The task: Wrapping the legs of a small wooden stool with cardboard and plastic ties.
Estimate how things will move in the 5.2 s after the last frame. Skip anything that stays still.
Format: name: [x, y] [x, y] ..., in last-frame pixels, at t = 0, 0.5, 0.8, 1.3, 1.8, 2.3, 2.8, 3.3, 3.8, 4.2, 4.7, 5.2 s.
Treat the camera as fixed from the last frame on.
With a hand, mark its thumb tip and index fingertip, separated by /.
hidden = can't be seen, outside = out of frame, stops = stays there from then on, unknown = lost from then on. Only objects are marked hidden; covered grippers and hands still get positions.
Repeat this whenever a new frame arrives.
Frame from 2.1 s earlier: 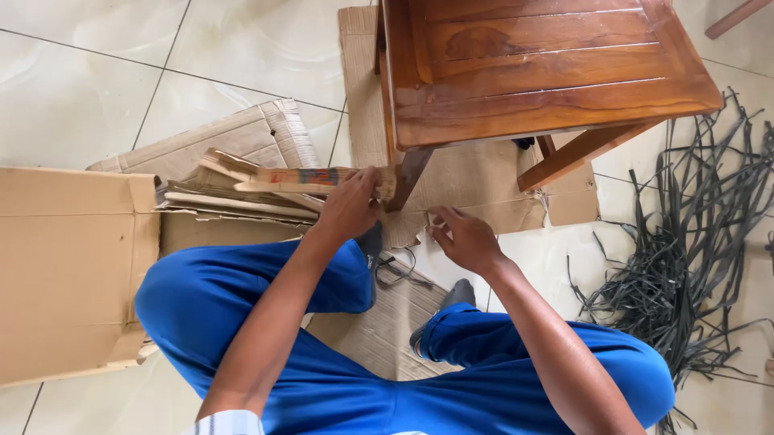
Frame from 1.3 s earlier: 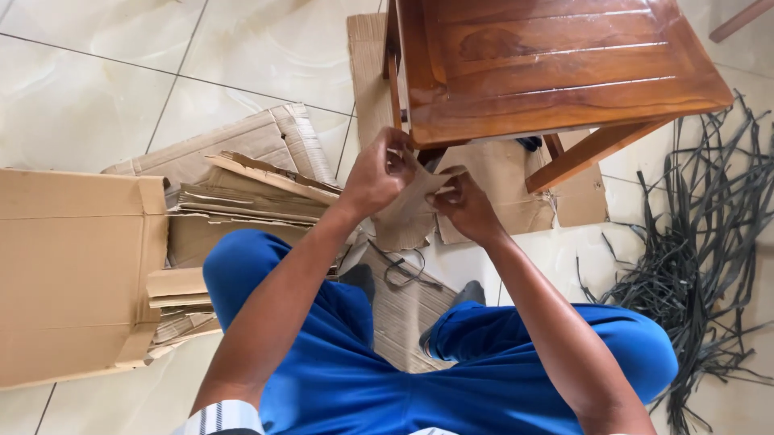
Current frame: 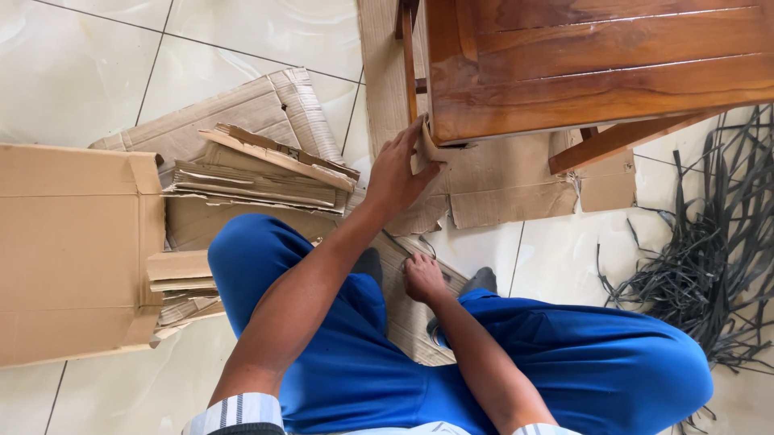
folded cardboard strip: [428, 150] [431, 155] [430, 158] [436, 167] [413, 193] [406, 202] [414, 190] [420, 176] stops
black plastic tie: [423, 245] [441, 233] [483, 200] [462, 177] [445, 181] [428, 169] [421, 167] [425, 177] stops
left hand: [439, 169]/[422, 113] [441, 171]/[422, 116] [443, 174]/[423, 118] [443, 173]/[426, 119] [427, 174]/[425, 119] [413, 140]/[417, 131] [410, 156]/[404, 153] [417, 166]/[415, 169] [416, 168]/[417, 166] [421, 170]/[418, 169] [421, 167]/[419, 171] [422, 175]/[420, 172]
right hand: [410, 275]/[409, 268] [448, 221]/[444, 223] [496, 181]/[496, 172] [466, 167]/[460, 150] [427, 172]/[444, 148] [424, 175]/[439, 154] [427, 163]/[469, 148] [442, 177]/[440, 174] [437, 173]/[444, 170] [440, 180]/[444, 175] [433, 182]/[436, 178] [434, 182]/[436, 181]

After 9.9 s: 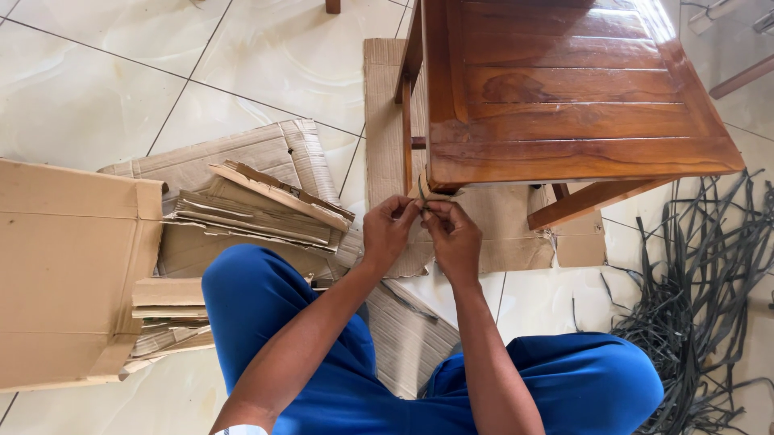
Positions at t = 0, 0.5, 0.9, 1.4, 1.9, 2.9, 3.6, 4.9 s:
left hand: [418, 201]/[417, 206] [414, 188]/[408, 200] [416, 203]/[414, 203] [412, 204]/[409, 205] [411, 192]/[407, 199] [414, 196]/[411, 207] [412, 187]/[410, 196] [435, 199]/[422, 156]
right hand: [426, 211]/[426, 204] [434, 214]/[435, 211] [432, 213]/[433, 210] [431, 217]/[432, 217] [429, 218]/[432, 217] [428, 211]/[431, 208] [436, 209]/[439, 209] [437, 208]/[455, 189]

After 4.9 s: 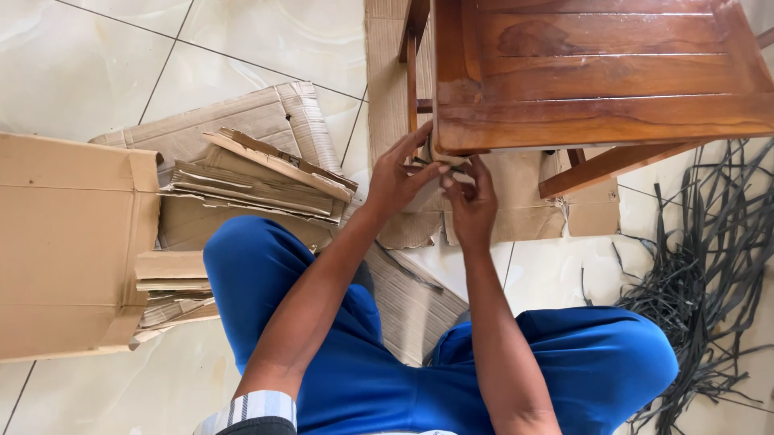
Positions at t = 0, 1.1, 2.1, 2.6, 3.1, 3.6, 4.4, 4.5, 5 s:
black plastic tie: [409, 272] [451, 234] [445, 214] [501, 194] [468, 159] [462, 166] [451, 183] [448, 188] [428, 192]
left hand: [444, 168]/[430, 120] [422, 210]/[427, 203] [417, 198]/[411, 203] [396, 164]/[389, 174] [418, 144]/[416, 127] [422, 137]/[421, 135] [413, 171]/[411, 177] [417, 174]/[415, 180] [416, 181]/[409, 184]
right hand: [446, 177]/[466, 156] [437, 212]/[435, 206] [441, 209]/[439, 213] [505, 192]/[502, 195] [477, 148]/[474, 153] [466, 158]/[470, 135] [456, 190]/[452, 196] [448, 193]/[444, 198] [418, 205]/[416, 206]

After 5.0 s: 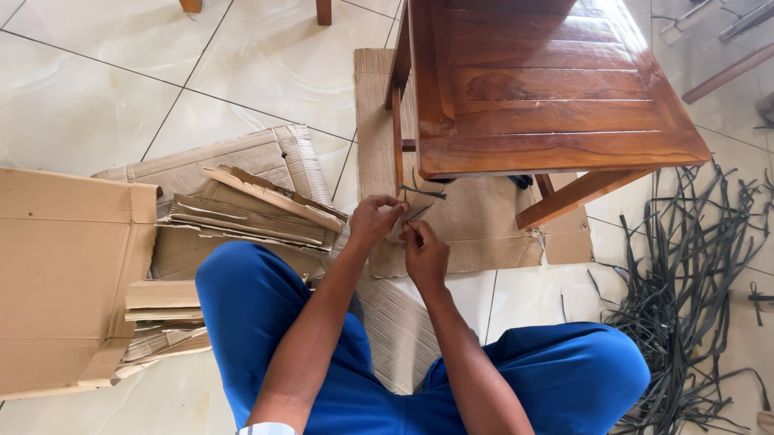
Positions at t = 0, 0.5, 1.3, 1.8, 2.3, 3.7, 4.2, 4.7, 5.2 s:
left hand: [405, 206]/[398, 210] [406, 217]/[405, 222] [404, 220]/[400, 222] [397, 224]/[396, 221] [394, 220]/[393, 219] [397, 225]/[396, 226] stops
right hand: [407, 226]/[406, 228] [397, 231]/[395, 226] [406, 214]/[408, 210] [406, 215]/[405, 218] [406, 221]/[408, 221] [397, 237]/[403, 233] [407, 237]/[394, 244] [395, 237]/[407, 229] [400, 238]/[393, 242]

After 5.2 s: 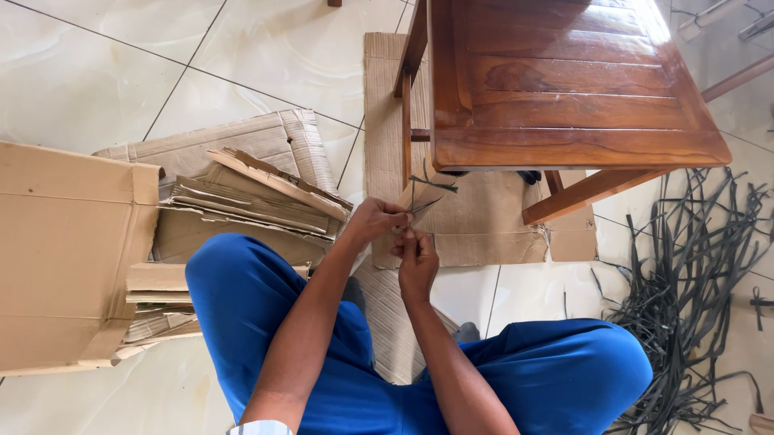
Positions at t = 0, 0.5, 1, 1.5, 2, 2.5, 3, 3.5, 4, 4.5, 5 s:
left hand: [408, 218]/[408, 220] [407, 217]/[406, 218] [405, 217]/[401, 213] [404, 213]/[402, 209] [404, 213]/[401, 234] [405, 225]/[400, 237] [408, 236]/[410, 217] [404, 231]/[403, 219] [398, 210]/[396, 210] [401, 208]/[404, 218] [401, 205]/[405, 215]
right hand: [409, 232]/[401, 236] [406, 229]/[416, 222] [406, 229]/[408, 224] [412, 228]/[409, 224] [416, 228]/[412, 224] [415, 226]/[410, 226] [415, 225]/[411, 224] [413, 228]/[410, 224] [412, 228]/[408, 224] [416, 226]/[417, 215] [422, 226]/[417, 210]

